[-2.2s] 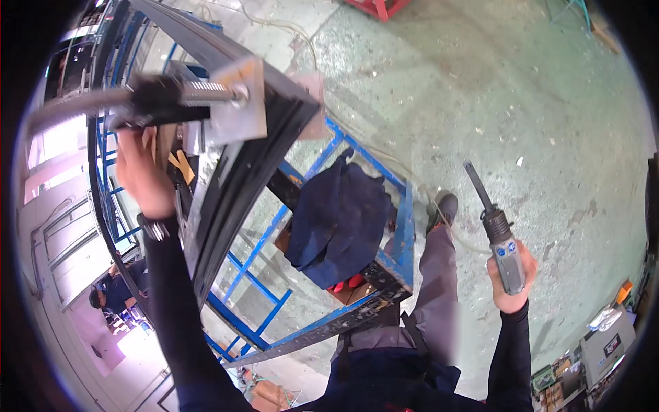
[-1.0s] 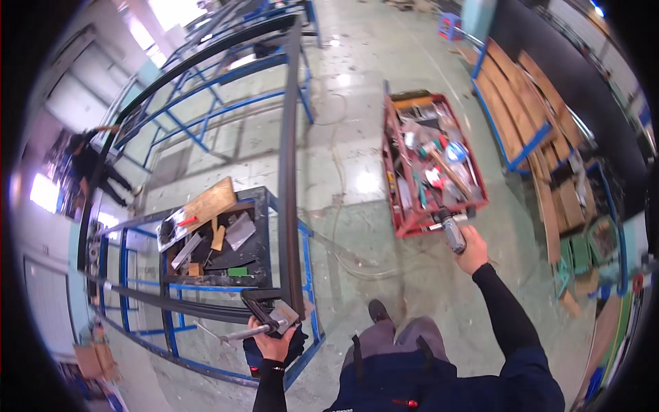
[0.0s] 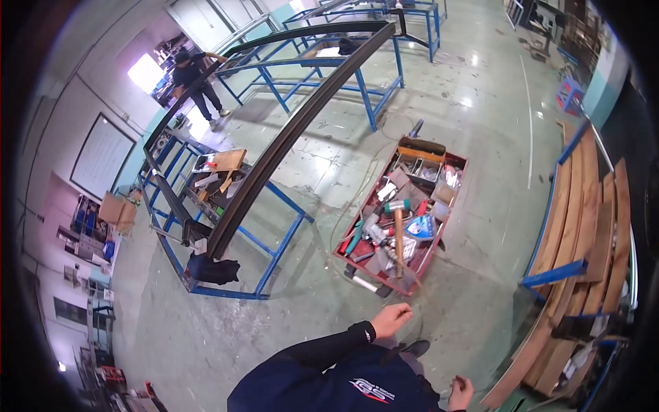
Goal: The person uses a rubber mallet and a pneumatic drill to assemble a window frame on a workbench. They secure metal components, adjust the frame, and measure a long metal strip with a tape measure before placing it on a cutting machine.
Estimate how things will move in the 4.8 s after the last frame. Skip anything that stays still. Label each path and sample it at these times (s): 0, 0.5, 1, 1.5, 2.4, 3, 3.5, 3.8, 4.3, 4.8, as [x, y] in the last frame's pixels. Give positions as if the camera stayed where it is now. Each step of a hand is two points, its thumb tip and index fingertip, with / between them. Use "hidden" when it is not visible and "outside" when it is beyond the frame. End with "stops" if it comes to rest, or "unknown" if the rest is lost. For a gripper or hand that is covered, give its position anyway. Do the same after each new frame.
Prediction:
dark aluminium frame profile: [179, 102] [179, 102] [179, 102] [179, 102] [179, 102] [179, 102] [179, 102] [179, 102] [159, 137] [160, 132]
left hand: [408, 312]/[406, 314] [473, 264]/[468, 272] [415, 354]/[414, 358] outside [213, 365]/[216, 367] [146, 285]/[147, 287] [121, 224]/[125, 227] [128, 161]/[133, 162] [155, 144]/[159, 148] [155, 145]/[158, 147]
right hand: [447, 384]/[458, 375] [532, 286]/[530, 287] [499, 237]/[493, 238] [347, 372]/[347, 367] [151, 299]/[153, 297] [128, 235]/[130, 235] [127, 186]/[129, 186] [136, 164]/[139, 162] [155, 140]/[161, 141] [154, 141]/[158, 143]

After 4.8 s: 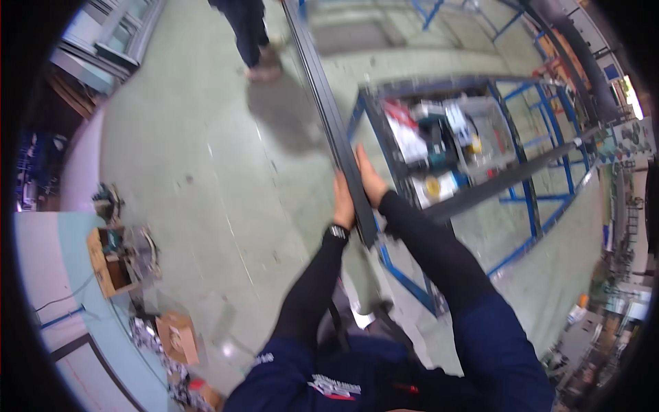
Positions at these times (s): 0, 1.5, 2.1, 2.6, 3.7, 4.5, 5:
dark aluminium frame profile: [325, 103] [322, 84] [310, 83] [308, 80] [335, 104] [330, 114] [331, 126]
left hand: [337, 173]/[353, 170] [338, 174]/[356, 179] [325, 172]/[350, 180] [325, 180]/[353, 190] [333, 175]/[353, 175] [332, 173]/[363, 189] [333, 184]/[362, 196]
right hand: [359, 148]/[339, 158] [364, 141]/[348, 148] [374, 155]/[375, 152] [427, 192]/[434, 202] [368, 145]/[365, 145] [410, 160]/[404, 155] [428, 239]/[422, 224]

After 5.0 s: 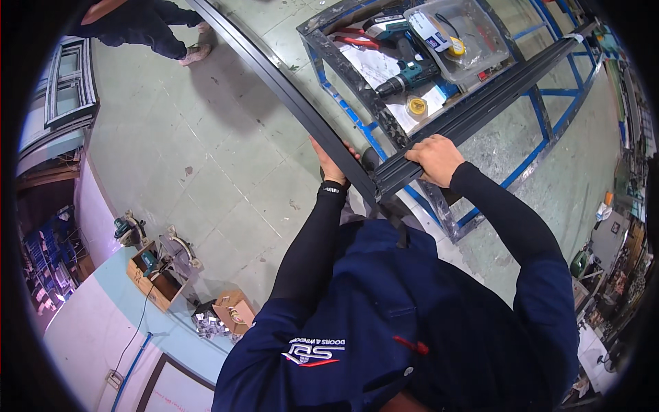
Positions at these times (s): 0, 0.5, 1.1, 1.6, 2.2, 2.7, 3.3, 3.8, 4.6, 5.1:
dark aluminium frame profile: [278, 84] [277, 93] [202, 77] [224, 38] outside hidden hidden hidden hidden hidden
left hand: [305, 139]/[340, 140] [308, 143]/[317, 131] [288, 167]/[312, 153] [281, 131]/[320, 115] [419, 13]/[414, 15] [549, 126]/[546, 129] [548, 179]/[543, 183] [609, 163]/[607, 162] [617, 80]/[616, 80] [602, 50]/[598, 49]
right hand: [420, 173]/[409, 157] [307, 128]/[311, 119] [271, 147]/[289, 142] [295, 81]/[324, 66] [536, 2]/outside [462, 289]/[462, 287] [502, 269]/[499, 268] [544, 231]/[540, 232] [601, 134]/[600, 136] [608, 83]/[606, 85]

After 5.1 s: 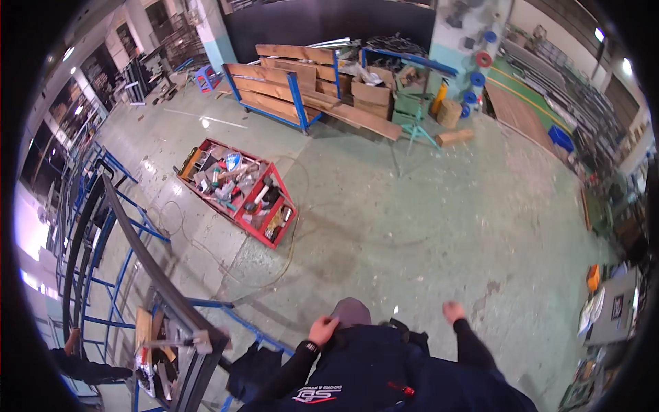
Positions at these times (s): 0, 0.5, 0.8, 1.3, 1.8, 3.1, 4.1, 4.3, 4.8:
long silver metal strip: [206, 117] [206, 117] [206, 117] [206, 117] [231, 119] [232, 98] [244, 217] [230, 248] outside
left hand: [343, 317]/[338, 319] [312, 163]/[312, 173] [305, 141]/[297, 154] [270, 124]/[259, 139] [252, 127]/[247, 141] [243, 88]/[241, 92] [325, 297]/[328, 309] [353, 365]/[361, 374] outside
right hand: [448, 307]/[450, 309] [400, 179]/[400, 181] [337, 118]/[342, 123] [252, 103]/[255, 104] [251, 131]/[253, 128] [214, 98]/[215, 107] [196, 140]/[192, 154] [187, 196]/[188, 217] outside

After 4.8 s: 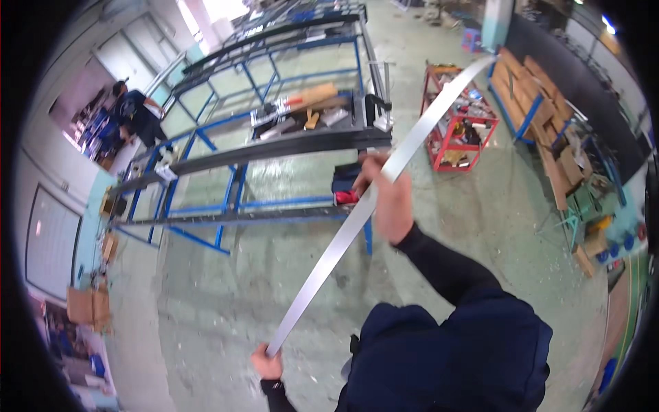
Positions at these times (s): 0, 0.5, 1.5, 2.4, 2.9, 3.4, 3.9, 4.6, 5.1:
long silver metal strip: [369, 201] [191, 289] [94, 252] [88, 217] [94, 208] [89, 197] [92, 202] [88, 190] [90, 192]
left hand: [276, 345]/[270, 352] [131, 321]/[129, 315] [95, 253]/[95, 251] [92, 221]/[93, 219] [94, 211]/[95, 210] [98, 209]/[99, 206] [102, 213]/[104, 210] [94, 199]/[95, 198] [94, 200]/[94, 199]
right hand: [373, 164]/[367, 159] [150, 300]/[152, 292] [116, 265]/[116, 260] [102, 232]/[106, 229] [122, 235]/[124, 234] [110, 226]/[110, 226] [96, 203]/[97, 203] [98, 185]/[100, 183] [101, 184]/[102, 184]

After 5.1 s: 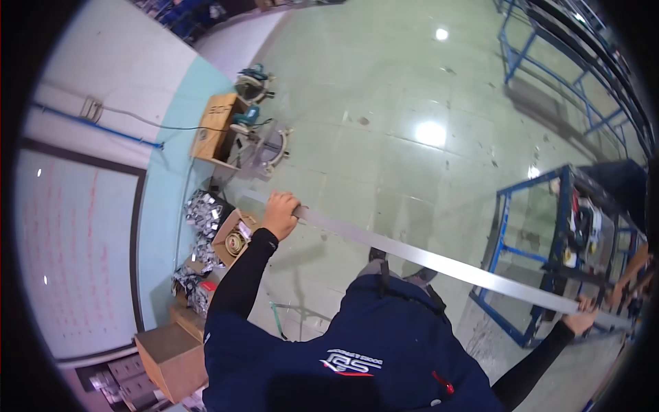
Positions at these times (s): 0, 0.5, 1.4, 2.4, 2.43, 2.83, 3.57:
long silver metal strip: [422, 257] [378, 219] [393, 234] [352, 233] [349, 224] [286, 115] [219, 114]
left hand: [298, 208]/[301, 203] [306, 193]/[306, 186] [346, 202]/[354, 211] [273, 262]/[290, 251] [271, 255]/[288, 240] [218, 118]/[229, 106] [203, 133]/[213, 130]
right hand: [596, 306]/[594, 302] [560, 305]/[557, 313] [597, 299]/[597, 296] [617, 211]/[617, 205] [617, 201]/[616, 194] [557, 30]/[551, 27] [240, 67]/[240, 71]

